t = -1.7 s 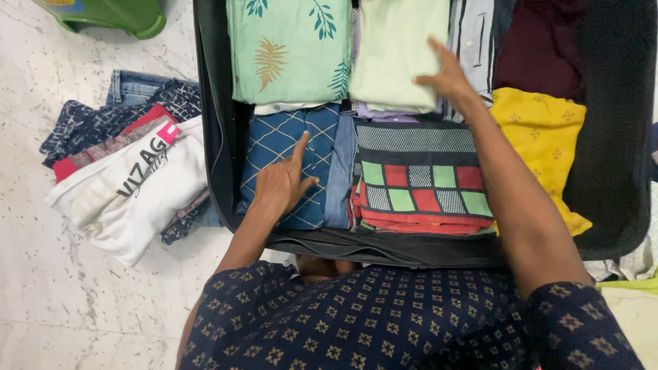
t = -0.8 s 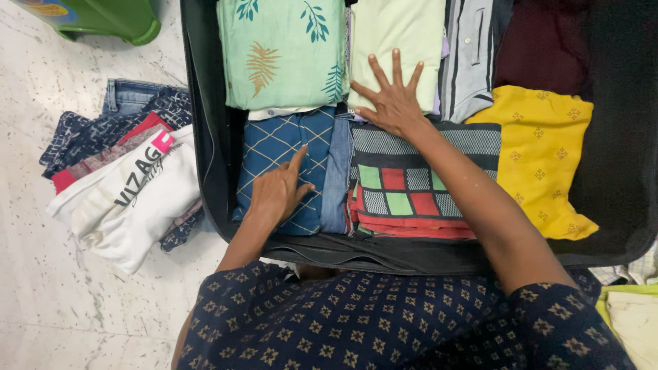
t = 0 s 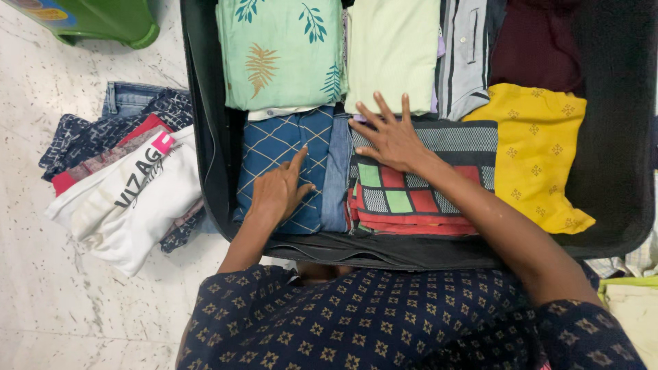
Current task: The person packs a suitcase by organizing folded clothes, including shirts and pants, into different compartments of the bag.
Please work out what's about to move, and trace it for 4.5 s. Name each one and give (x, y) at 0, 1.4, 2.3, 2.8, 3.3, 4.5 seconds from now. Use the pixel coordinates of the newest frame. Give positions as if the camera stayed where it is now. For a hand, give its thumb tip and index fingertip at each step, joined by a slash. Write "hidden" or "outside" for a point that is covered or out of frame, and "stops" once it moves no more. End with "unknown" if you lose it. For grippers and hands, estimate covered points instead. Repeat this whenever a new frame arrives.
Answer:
left hand: (312, 189)/(302, 146) (312, 188)/(301, 146) (326, 179)/(320, 160) (368, 164)/(371, 131) (365, 203)/(372, 132) (369, 201)/(378, 126)
right hand: (356, 151)/(350, 121) (356, 75)/(367, 30) (387, 182)/(372, 145) (382, 179)/(376, 142) (381, 174)/(380, 135) (400, 228)/(382, 183)

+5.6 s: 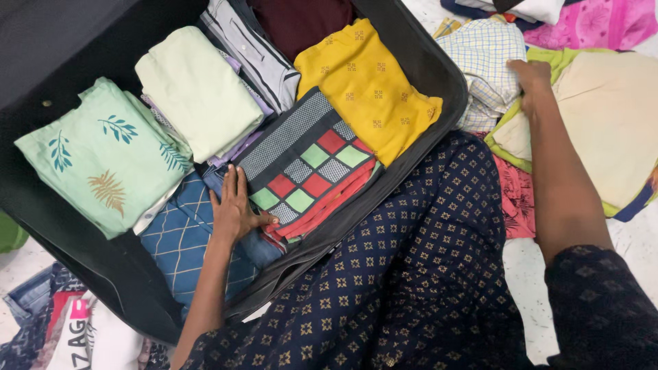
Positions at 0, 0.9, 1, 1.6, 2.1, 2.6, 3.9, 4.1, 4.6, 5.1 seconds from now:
white checked shirt: (486, 70) (520, 44) (529, 37) (277, 141) (279, 158) (263, 176) (263, 189) stops
left hand: (279, 224)/(236, 168) (278, 223)/(237, 167) (279, 222)/(238, 166) (168, 175)/(194, 168) (155, 182)/(189, 174) (98, 194)/(127, 180) (232, 209)/(219, 198) (236, 211)/(223, 199) (237, 206)/(229, 202) (216, 200)/(218, 202)

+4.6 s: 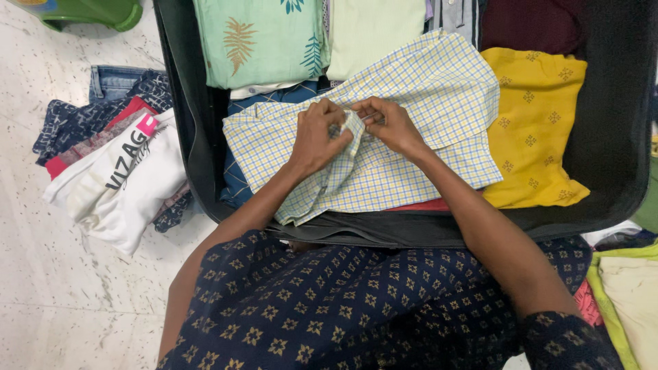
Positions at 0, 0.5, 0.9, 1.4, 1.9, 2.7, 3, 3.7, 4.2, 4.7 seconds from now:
left hand: (350, 136)/(342, 128) (343, 119)/(340, 122) (356, 128)/(344, 111) (334, 107)/(326, 109) (285, 133)/(276, 115) (364, 149)/(355, 90) (336, 108)/(334, 94) (245, 82)/(274, 78) (327, 106)/(331, 100) (331, 105)/(333, 105)
right hand: (365, 128)/(353, 108) (359, 112)/(346, 103) (366, 110)/(352, 106) (374, 99)/(360, 104) (380, 106)/(366, 111) (377, 106)/(361, 111) (382, 90)/(365, 94) (371, 155)/(360, 154) (424, 139)/(422, 133) (428, 152)/(417, 143)

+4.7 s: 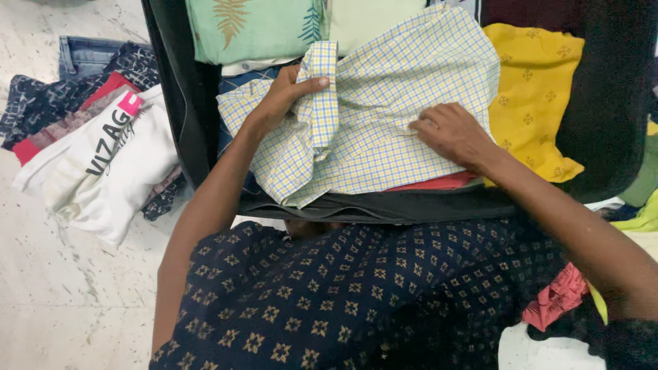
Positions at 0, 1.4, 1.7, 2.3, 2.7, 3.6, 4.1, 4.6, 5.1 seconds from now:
white checked shirt: (370, 111) (375, 115) (380, 114) (379, 115) (383, 117) (375, 113) stops
left hand: (325, 83)/(327, 83) (327, 80)/(331, 84) (330, 82)/(332, 87) (325, 79)/(327, 82) (323, 81)/(325, 60) (340, 118)/(336, 97) (350, 134)/(348, 84) stops
right hand: (425, 135)/(414, 126) (401, 160)/(384, 152) (459, 135)/(453, 126) (445, 145)/(451, 144) (399, 86)/(398, 82) (376, 132)/(361, 83) (371, 115)/(367, 87) (365, 119)/(365, 108) (363, 117)/(363, 108)

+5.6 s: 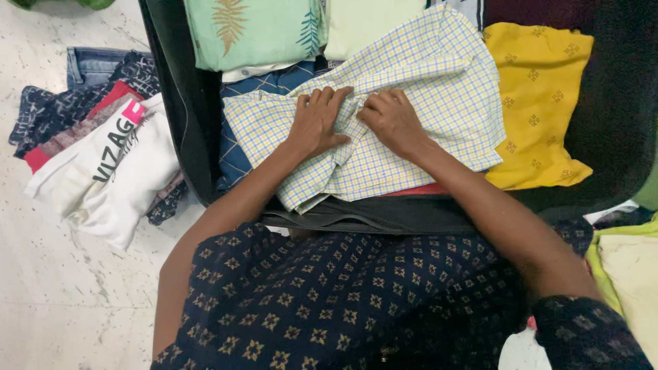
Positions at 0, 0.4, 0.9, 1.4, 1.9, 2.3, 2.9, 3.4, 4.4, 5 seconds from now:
white checked shirt: (376, 115) (378, 116) (383, 113) (388, 115) (407, 106) (412, 107) (412, 109) (414, 109) (392, 112) (374, 113)
left hand: (348, 143)/(351, 89) (324, 117)/(322, 72) (251, 148)/(233, 114) (265, 129)/(246, 79) (349, 110)/(349, 62) (348, 119)/(346, 94) (374, 171)/(361, 99) (344, 114)/(320, 83) (313, 96)/(327, 91) (337, 108)/(342, 113)
right hand: (364, 120)/(361, 117) (367, 125)/(363, 121) (357, 147)/(333, 132) (351, 148)/(341, 135) (369, 112)/(374, 67) (396, 109)/(382, 60) (350, 130)/(353, 88) (356, 130)/(362, 84) (372, 135)/(363, 75) (402, 104)/(407, 54)

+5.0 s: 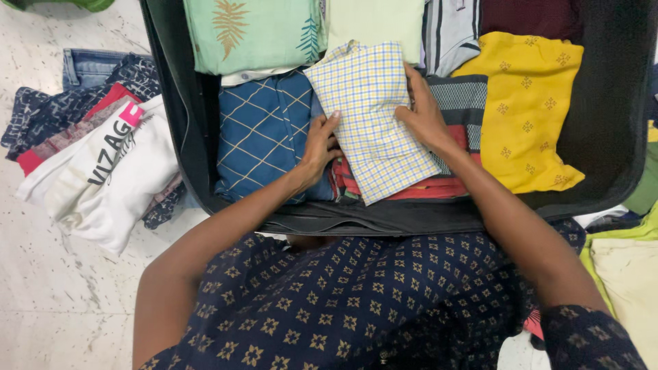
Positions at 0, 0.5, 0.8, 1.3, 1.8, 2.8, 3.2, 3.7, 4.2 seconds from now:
white checked shirt: (370, 118) (365, 127) (372, 110) (373, 120) (485, 38) (549, 4) outside (560, 1) outside
left hand: (334, 112)/(338, 118) (356, 132)/(358, 123) (353, 122)/(354, 106) (355, 118)/(358, 116) (349, 112)/(354, 97) (360, 119)/(364, 106) (360, 122)/(365, 108) (362, 124)/(370, 110) (362, 125)/(370, 114)
right hand: (398, 110)/(404, 62) (391, 117)/(387, 80) (407, 90)/(391, 86) (386, 110)/(375, 102) (515, 23)/(516, 14) (582, 44)/(570, 21) (507, 48)/outside (556, 56)/(527, 29) outside

